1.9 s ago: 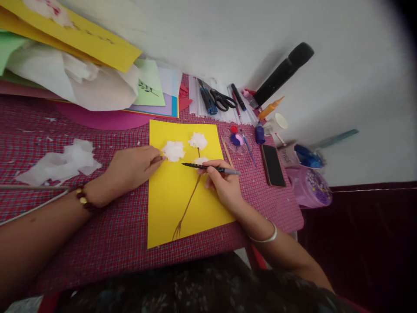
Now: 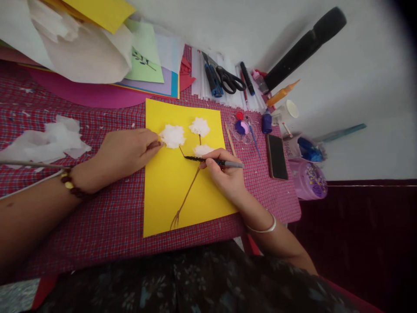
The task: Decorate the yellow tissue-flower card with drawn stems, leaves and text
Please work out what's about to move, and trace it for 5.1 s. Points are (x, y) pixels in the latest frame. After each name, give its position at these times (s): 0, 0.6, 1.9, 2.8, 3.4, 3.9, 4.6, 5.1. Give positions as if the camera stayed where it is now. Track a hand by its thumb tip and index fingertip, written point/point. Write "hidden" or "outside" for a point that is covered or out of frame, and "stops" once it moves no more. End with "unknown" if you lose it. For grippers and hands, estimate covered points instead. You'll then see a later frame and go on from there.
thin black patterned marker with grey end: (214, 161) (223, 170) (217, 169) (202, 198) (183, 164) (282, 113) (258, 95) (252, 98)
left hand: (159, 145)/(148, 152) (159, 145)/(148, 152) (171, 160)/(159, 165) (178, 174)/(167, 189) (158, 152)/(150, 162) (140, 123)/(128, 142) (154, 139)/(136, 146) (154, 141)/(135, 147)
right hand: (206, 160)/(203, 160) (214, 169)/(212, 174) (223, 167)/(213, 167) (213, 207)/(209, 219) (205, 175)/(196, 170) (283, 130)/(265, 133) (262, 110)/(257, 105) (266, 113)/(262, 111)

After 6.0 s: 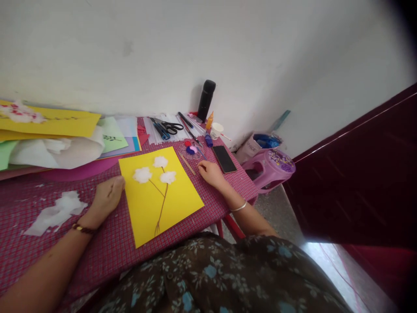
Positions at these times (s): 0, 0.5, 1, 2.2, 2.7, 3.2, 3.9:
right hand: (200, 167)/(197, 169) (204, 178)/(200, 178) (203, 180)/(198, 180) (203, 158)/(205, 158) (209, 159)/(206, 155) (209, 159)/(206, 156) (208, 152)/(206, 150)

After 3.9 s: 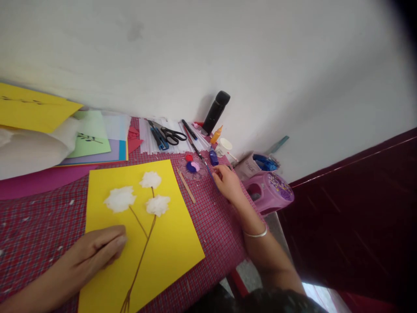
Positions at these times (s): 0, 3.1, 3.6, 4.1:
black brush pen with blue tip: (190, 130) hidden hidden (140, 241)
black brush pen cap: hidden (185, 205) (165, 222) (169, 220)
thin blue paintbrush: (209, 170) (198, 190) stops
right hand: (213, 173)/(210, 169) (188, 193)/(188, 199) (166, 216)/(165, 217) (169, 214)/(167, 215)

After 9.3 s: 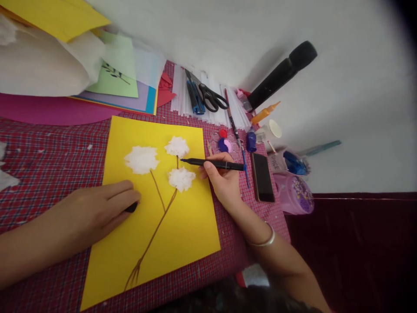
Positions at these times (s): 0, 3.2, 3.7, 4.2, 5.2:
black brush pen with blue tip: (212, 163) (254, 153) (217, 160) (208, 161) (214, 162)
right hand: (204, 162)/(209, 162) (245, 149)/(247, 151) (214, 157)/(216, 157) (199, 160)/(203, 159) (206, 157)/(210, 159)

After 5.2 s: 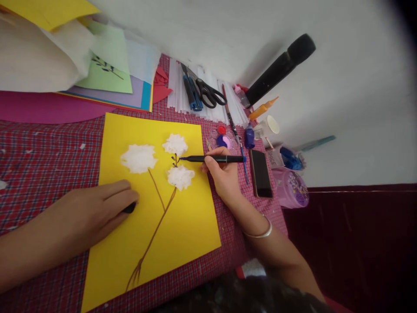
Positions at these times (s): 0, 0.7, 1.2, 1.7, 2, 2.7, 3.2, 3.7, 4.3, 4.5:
black brush pen with blue tip: (213, 159) (264, 150) (250, 151) (251, 157) (194, 174) (189, 172) (189, 175) (188, 177) (183, 176) (184, 176)
black brush pen cap: (130, 208) (126, 205) (123, 203) (132, 216) (133, 221) (136, 232) stops
right hand: (205, 155)/(209, 157) (258, 145)/(257, 145) (242, 146)/(241, 147) (242, 154)/(240, 152) (184, 175)/(184, 170) (178, 173)/(179, 169) (178, 176)/(182, 171) (174, 179)/(180, 174) (171, 179)/(176, 173) (171, 179)/(176, 173)

